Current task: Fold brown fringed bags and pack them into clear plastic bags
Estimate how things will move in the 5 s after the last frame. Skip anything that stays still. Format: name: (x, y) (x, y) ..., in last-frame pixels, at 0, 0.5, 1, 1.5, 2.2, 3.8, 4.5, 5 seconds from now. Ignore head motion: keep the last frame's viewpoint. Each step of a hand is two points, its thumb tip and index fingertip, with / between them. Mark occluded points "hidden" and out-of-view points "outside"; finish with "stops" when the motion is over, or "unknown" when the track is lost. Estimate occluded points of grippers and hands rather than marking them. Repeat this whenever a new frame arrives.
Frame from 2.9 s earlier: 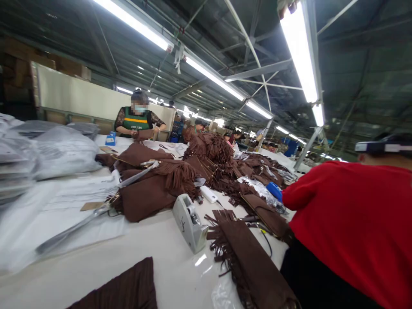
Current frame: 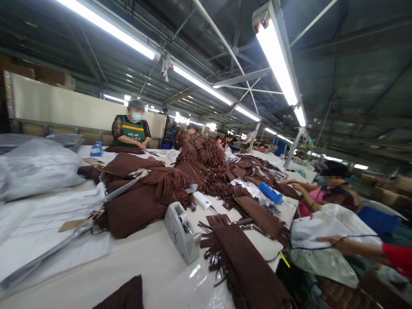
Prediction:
crumpled clear plastic wrapper: hidden hidden (174, 302) outside outside (146, 306) outside outside

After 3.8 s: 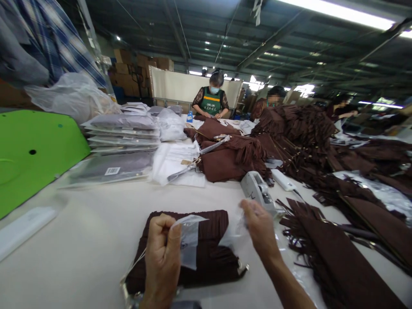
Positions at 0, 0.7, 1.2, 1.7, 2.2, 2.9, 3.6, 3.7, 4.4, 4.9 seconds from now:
small clear plastic bag: (187, 240) hidden hidden hidden (197, 266) (195, 253) (194, 239) (193, 240) (192, 248) (197, 243)
crumpled clear plastic wrapper: (236, 230) (308, 301) (308, 301) (308, 301) (308, 301) hidden hidden hidden hidden hidden

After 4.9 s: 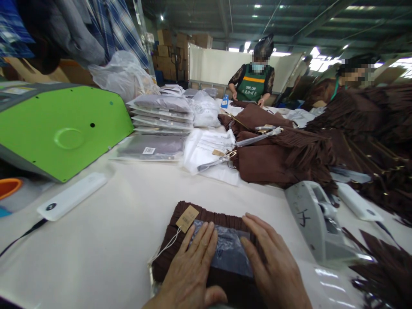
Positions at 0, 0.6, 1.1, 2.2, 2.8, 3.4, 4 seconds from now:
small clear plastic bag: (224, 249) (220, 241) stops
brown fringed bag with wrapped strap: (274, 161) (274, 161) (274, 161) (295, 148) (302, 152) stops
left hand: (223, 291)/(220, 235) (209, 177)/(213, 172) (207, 172)/(205, 167) (202, 184)/(207, 169) (201, 169)/(204, 172) (208, 173)/(211, 176) (208, 173)/(206, 175)
right hand: (244, 243)/(241, 220) (237, 207)/(233, 190) (232, 173)/(227, 165) (267, 149)/(261, 147) (259, 159)/(257, 163) (221, 176)/(222, 177) (226, 178)/(229, 178)

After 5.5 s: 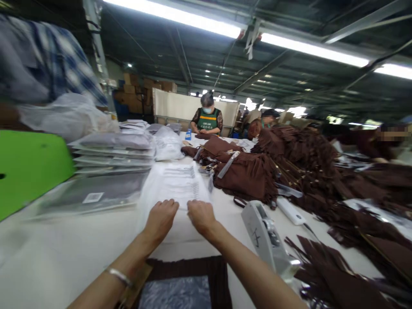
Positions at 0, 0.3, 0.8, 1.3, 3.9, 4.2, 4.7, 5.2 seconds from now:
large frosted plastic bag with printed text: (177, 193) (174, 203) (181, 206) (171, 199) (170, 257) (177, 283) outside (168, 290)
left hand: (168, 210)/(173, 212) (141, 212)/(146, 213) (125, 195)/(139, 199) (150, 214)/(151, 216) outside outside unknown
right hand: (188, 212)/(189, 211) (206, 219)/(204, 221) (225, 201)/(230, 200) (201, 212)/(208, 209) (234, 298)/outside unknown

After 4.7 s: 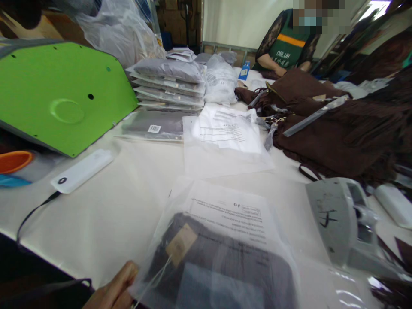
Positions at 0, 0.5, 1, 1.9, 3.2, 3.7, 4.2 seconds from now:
folded brown fringed bag with tag: (222, 275) (222, 275) (222, 275) (222, 275) (248, 248) (235, 239) (224, 232)
small clear plastic bag: (222, 290) (222, 290) (222, 290) (222, 290) (258, 258) (241, 247) (228, 239)
large frosted plastic bag with printed text: (222, 245) (224, 222) (223, 236) (225, 227) (227, 221) (230, 237) (223, 229)
right hand: (284, 277)/(281, 254) (293, 289)/(295, 263) (169, 289)/(163, 280) (306, 281)/(301, 262) (313, 262)/(308, 263) (301, 284)/(296, 284) outside

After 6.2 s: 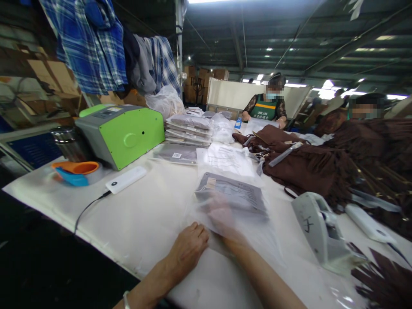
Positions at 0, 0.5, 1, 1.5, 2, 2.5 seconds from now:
large frosted plastic bag with printed text: (232, 215) (234, 217) (226, 225) (224, 245) (225, 244) (229, 246)
left hand: (205, 239)/(207, 240) (196, 224)/(197, 218) (175, 226)/(181, 228) (160, 249)/(163, 253) (172, 243)/(181, 244) (190, 240)/(192, 239)

